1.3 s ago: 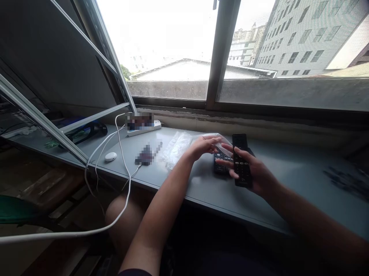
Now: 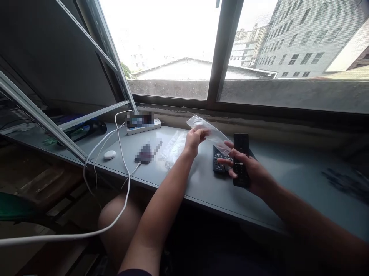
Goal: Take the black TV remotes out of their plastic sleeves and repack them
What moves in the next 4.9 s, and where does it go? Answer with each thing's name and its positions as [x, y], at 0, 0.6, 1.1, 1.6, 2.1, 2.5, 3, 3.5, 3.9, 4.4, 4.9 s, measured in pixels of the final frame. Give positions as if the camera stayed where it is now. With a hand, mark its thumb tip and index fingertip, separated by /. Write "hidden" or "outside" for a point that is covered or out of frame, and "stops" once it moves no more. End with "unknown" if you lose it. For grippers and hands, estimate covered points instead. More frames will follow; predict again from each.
black TV remote: [242, 160] [242, 160] [244, 159] [240, 160] [236, 162] [241, 160] [242, 158] [233, 157] [235, 154] [234, 152] [232, 151]
clear plastic sleeve: [209, 133] [204, 140] [214, 142] [198, 138] [181, 148] stops
left hand: [205, 132]/[205, 130] [211, 126]/[212, 122] [208, 118]/[220, 126] [204, 132]/[197, 130] [184, 140]/[179, 135] [218, 126]/[211, 123] [240, 132]/[238, 132] [213, 129]/[214, 137] [216, 132]/[215, 141] [216, 130]/[215, 140] [217, 127]/[217, 143]
right hand: [231, 149]/[227, 142] [233, 149]/[223, 144] [235, 152]/[223, 146] [228, 155]/[220, 147] [230, 150]/[219, 155] [241, 145]/[224, 149] [239, 149]/[229, 149] [233, 151]/[224, 150] [235, 149]/[225, 148] [239, 147]/[229, 146] [236, 149]/[230, 146]

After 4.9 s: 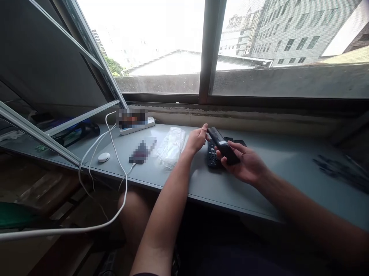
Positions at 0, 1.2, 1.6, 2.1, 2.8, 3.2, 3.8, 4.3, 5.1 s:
black TV remote: [223, 146] [225, 154] [224, 141] [226, 147] [221, 143] [220, 144] [207, 137] [201, 149] [200, 156]
left hand: [207, 123]/[209, 138] [206, 121]/[212, 133] [207, 122]/[212, 134] [207, 125]/[210, 138] [208, 125]/[211, 136] [210, 125]/[217, 137] [206, 127]/[204, 120] [204, 136]/[199, 130] [215, 144]/[214, 138]
right hand: [227, 143]/[222, 141] [219, 154]/[216, 147] [219, 151]/[216, 149] [228, 142]/[218, 144] [223, 146]/[219, 140] [224, 144]/[221, 138] [225, 143]/[215, 145] [223, 147]/[211, 153] [217, 173]/[207, 160]

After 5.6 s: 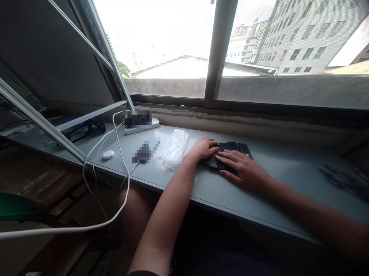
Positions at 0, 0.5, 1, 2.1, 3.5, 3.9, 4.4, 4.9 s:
black TV remote: [204, 159] [203, 161] [215, 157] stops
clear plastic sleeve: [176, 148] [176, 148] [176, 148] [182, 145] [203, 127] [239, 139] [229, 135] [215, 134]
left hand: [218, 147]/[218, 143] [218, 147]/[220, 145] [209, 135]/[211, 134] [189, 140]/[188, 137] [201, 126]/[203, 125] [229, 131]/[231, 132] [221, 126]/[221, 124] [207, 122]/[207, 119]
right hand: [222, 171]/[214, 158] [219, 171]/[214, 158] [221, 172]/[216, 158] [229, 172]/[220, 166] [231, 168]/[222, 160] [230, 163]/[228, 160] [227, 174]/[224, 160] [227, 182]/[223, 163]

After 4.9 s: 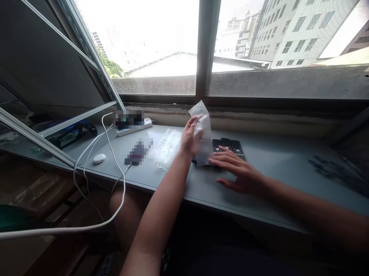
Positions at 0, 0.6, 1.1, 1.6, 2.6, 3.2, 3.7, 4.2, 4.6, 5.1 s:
clear plastic sleeve: [202, 133] [203, 137] [201, 137] [209, 130] [196, 128] [207, 134] [206, 135] [209, 138] [212, 135] [208, 136]
left hand: [196, 121]/[196, 118] [196, 122]/[198, 120] [188, 120]/[192, 116] [200, 118]/[206, 119] [205, 120]/[208, 126] [217, 130]/[217, 135] [194, 122]/[206, 126] [189, 121]/[199, 124] [209, 123]/[215, 124] [213, 127]/[217, 130]
right hand: [217, 180]/[210, 162] [220, 166]/[220, 156] [222, 166]/[215, 159] [225, 162]/[224, 150] [222, 160]/[219, 143] [222, 160]/[219, 142] [222, 160]/[217, 144] [222, 161]/[214, 150] [222, 162]/[219, 144] [221, 162]/[215, 146]

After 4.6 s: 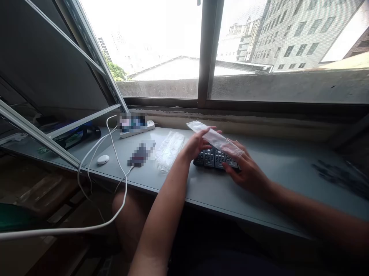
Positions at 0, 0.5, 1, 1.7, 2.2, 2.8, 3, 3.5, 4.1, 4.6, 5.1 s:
clear plastic sleeve: [215, 139] [212, 139] [195, 130] [198, 129] [196, 128] [198, 128] [197, 127] [194, 129] stops
black TV remote: hidden hidden [235, 156] [244, 155] [242, 148] [245, 148] [245, 150] [247, 148] [246, 146] [246, 147] [244, 149]
left hand: [211, 127]/[217, 128] [216, 130]/[220, 133] [190, 121]/[196, 121] [195, 121]/[199, 119] [194, 123]/[196, 118] stops
right hand: [225, 165]/[221, 147] [223, 165]/[218, 149] [234, 153]/[231, 144] [241, 153]/[246, 139] [240, 145]/[240, 145] [248, 141]/[236, 139] [248, 144]/[235, 141] stops

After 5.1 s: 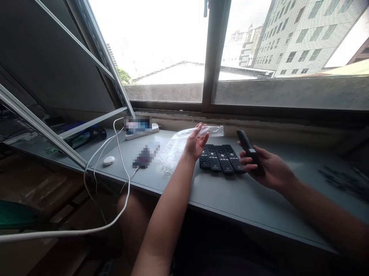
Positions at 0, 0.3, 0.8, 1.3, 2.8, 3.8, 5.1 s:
black TV remote: [250, 153] [252, 151] [250, 153] [250, 149] [252, 151] [249, 151] [253, 146]
right hand: [251, 149]/[241, 143] [252, 147]/[241, 142] [253, 148]/[241, 145] [252, 148]/[239, 144] [251, 147]/[240, 145] [249, 148]/[244, 144] [252, 147]/[250, 144]

